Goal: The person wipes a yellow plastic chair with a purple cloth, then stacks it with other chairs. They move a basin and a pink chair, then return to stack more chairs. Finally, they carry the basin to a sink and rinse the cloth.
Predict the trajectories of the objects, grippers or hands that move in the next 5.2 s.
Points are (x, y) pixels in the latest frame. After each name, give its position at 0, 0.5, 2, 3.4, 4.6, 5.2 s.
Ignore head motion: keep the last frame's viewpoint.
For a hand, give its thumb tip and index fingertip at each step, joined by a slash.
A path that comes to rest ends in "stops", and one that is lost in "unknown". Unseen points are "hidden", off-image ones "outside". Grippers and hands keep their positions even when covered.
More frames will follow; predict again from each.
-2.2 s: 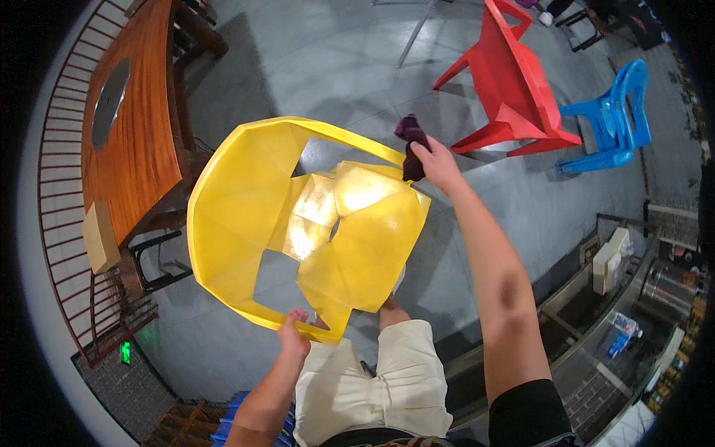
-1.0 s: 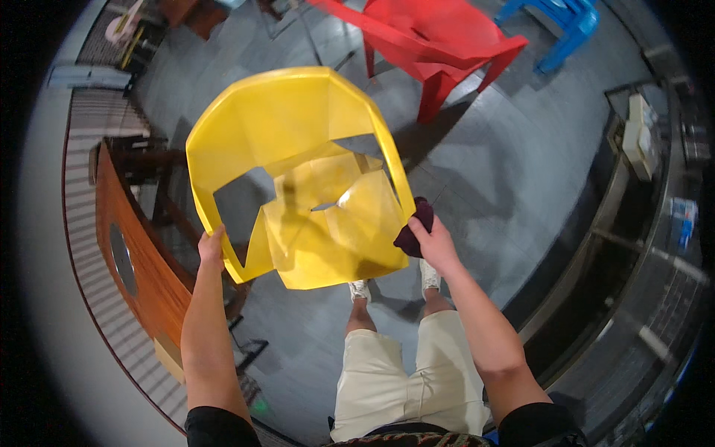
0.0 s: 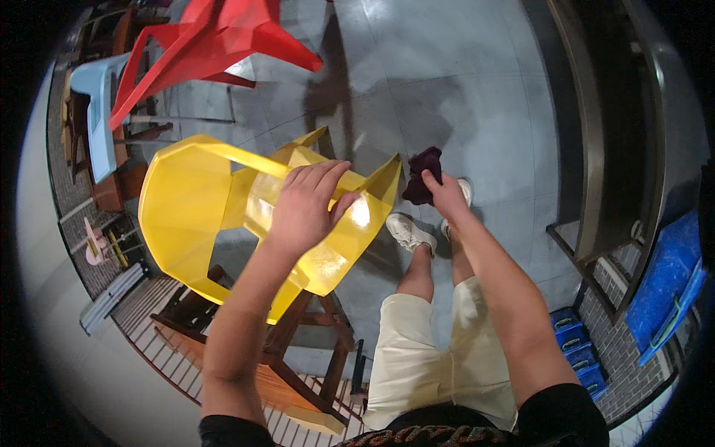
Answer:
yellow plastic chair: (266, 218) (294, 212) (336, 179) (315, 202) (255, 217) (290, 233)
purple cloth: (422, 175) (395, 188) (385, 156) (375, 166) (362, 188) (400, 249)
left hand: (350, 201)/(343, 165) (345, 207)/(328, 197) (343, 211)/(332, 202) (339, 210)/(324, 204) (356, 192)/(325, 188) (395, 260)/(376, 247)
right hand: (427, 170)/(422, 179) (398, 187)/(393, 205) (381, 158)/(386, 160) (372, 168)/(371, 178) (364, 191)/(370, 193) (401, 248)/(401, 247)

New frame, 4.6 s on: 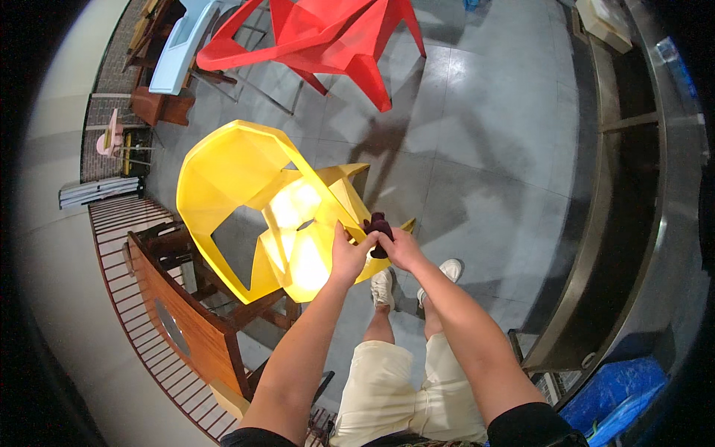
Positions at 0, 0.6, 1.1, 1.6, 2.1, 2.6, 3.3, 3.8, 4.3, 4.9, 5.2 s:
yellow plastic chair: (285, 212) (301, 239) (307, 239) (306, 238) (308, 241) (307, 242) (332, 244) (321, 242) (296, 232) (280, 249) (280, 249)
purple cloth: (378, 232) (382, 293) (385, 270) (374, 233) (378, 247) (393, 280) (403, 258) (401, 256) (399, 283) (382, 314) (265, 387)
left hand: (374, 235)/(350, 219) (376, 300)/(366, 283) (366, 291)/(362, 273) (367, 294)/(369, 285) (373, 296)/(374, 284) (373, 293)/(365, 278) (381, 294)/(377, 282) (378, 292)/(367, 276) (387, 282)/(381, 276) (313, 342)/(306, 301) (263, 382)/(264, 342)
right hand: (379, 236)/(381, 239) (384, 293)/(384, 292) (386, 266)/(386, 275) (369, 238)/(368, 243) (376, 257)/(377, 261) (394, 284)/(396, 285) (403, 261)/(406, 263) (401, 260)/(404, 264) (394, 283)/(399, 284) (390, 312)/(378, 302) (253, 419)/(230, 389)

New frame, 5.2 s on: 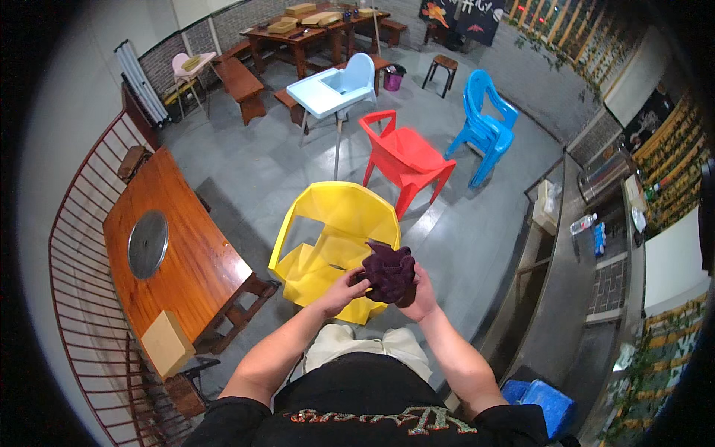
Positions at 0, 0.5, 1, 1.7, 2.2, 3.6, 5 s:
purple cloth: (389, 274) (364, 272) (333, 295) (379, 295) (375, 290) (362, 272) (339, 281)
left hand: (368, 283)/(367, 268) (330, 274)/(329, 258) (322, 305)/(306, 264) (335, 278)/(313, 261) (364, 285)/(368, 265) (301, 268)/(300, 267) (325, 277)/(328, 260)
right hand: (414, 264)/(388, 259) (394, 273)/(389, 257) (369, 277)/(348, 284) (367, 273)/(365, 264) (380, 274)/(375, 268) (418, 254)/(421, 247) (357, 280)/(345, 255)

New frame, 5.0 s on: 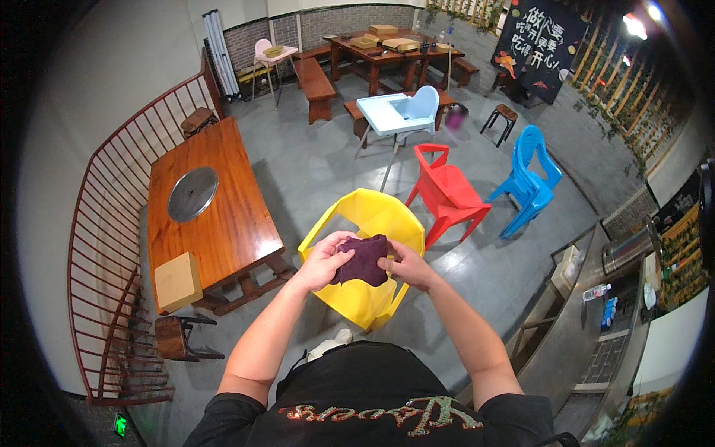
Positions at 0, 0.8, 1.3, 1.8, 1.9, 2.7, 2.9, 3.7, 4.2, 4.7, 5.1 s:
purple cloth: (362, 260) (372, 288) (366, 273) (377, 240) (383, 236) (413, 219) (408, 210) (346, 212) (252, 232) (246, 235) (246, 235)
left hand: (353, 252)/(359, 239) (358, 274)/(358, 267) (357, 273)/(356, 261) (360, 247)/(360, 238) (359, 247)/(359, 239) (371, 250)/(369, 245) (364, 258)/(361, 254) (342, 233)/(329, 229) (245, 232)/(243, 232) (283, 251)/(277, 230) (316, 251)/(306, 241)
right hand: (377, 264)/(373, 244) (387, 289)/(373, 278) (379, 275)/(370, 273) (393, 242)/(387, 242) (399, 238)/(394, 239) (407, 234)/(412, 225) (400, 226)/(404, 217) (355, 212)/(349, 215) (376, 263)/(378, 262) (401, 303)/(407, 300) (399, 307)/(409, 309)

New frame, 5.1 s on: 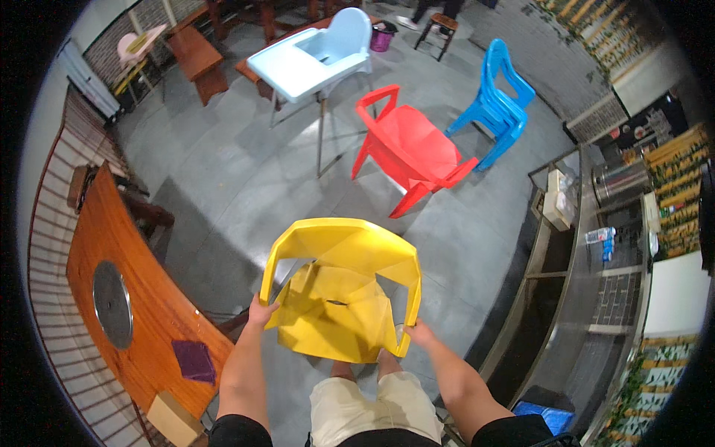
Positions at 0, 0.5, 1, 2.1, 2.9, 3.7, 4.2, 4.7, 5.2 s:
yellow plastic chair: (340, 287) (378, 288) (543, 275) (534, 27) (442, 54) (401, 108) (395, 142) (397, 134) (385, 155)
left hand: (278, 306)/(259, 293) (313, 303)/(303, 301) (503, 289)/(503, 280) (576, 41)/(566, 35) (558, 78)/(552, 76) (519, 117)/(505, 117) (489, 152)/(483, 157) (383, 138)/(357, 147) (367, 152)/(345, 156)
right hand: (403, 328)/(413, 321) (440, 326)/(443, 321) (578, 327)/(583, 316) (602, 46)/(608, 44) outside (396, 39)/(390, 29) (385, 70)/(378, 67) (457, 127)/(457, 127) (481, 105)/(488, 90)

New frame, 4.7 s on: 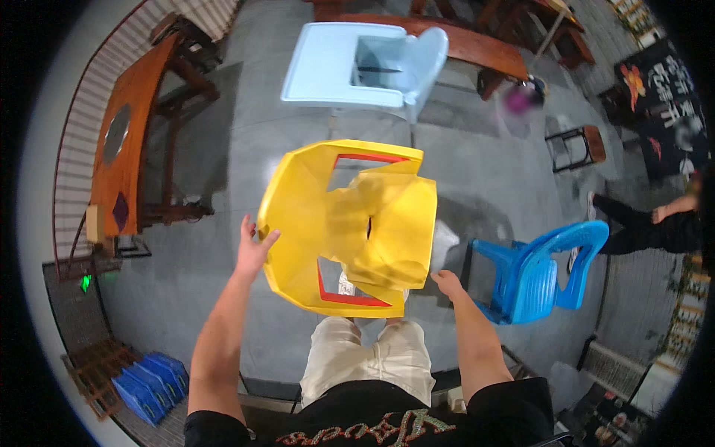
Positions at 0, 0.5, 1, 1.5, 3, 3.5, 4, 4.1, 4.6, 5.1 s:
yellow plastic chair: (349, 227) (340, 225) (386, 306) stops
stack of blue plastic chairs: (536, 275) (536, 275) (536, 268) (503, 283) (555, 259) (558, 349) (549, 389) (547, 394) (501, 378) (449, 350)
left hand: (272, 233)/(251, 218) (262, 227)/(249, 212) (393, 231)/(395, 193) (532, 252)/(521, 221) (620, 296)/(622, 249) unknown
right hand: (430, 274)/(439, 272) (485, 282)/(509, 280) (498, 295)/(509, 290) (458, 336)/(470, 326) (562, 343)/(553, 338) (561, 395)/(549, 391) (555, 429)/(539, 422) (555, 431)/(539, 423) (523, 412)/(517, 398) (507, 381)/(491, 373)

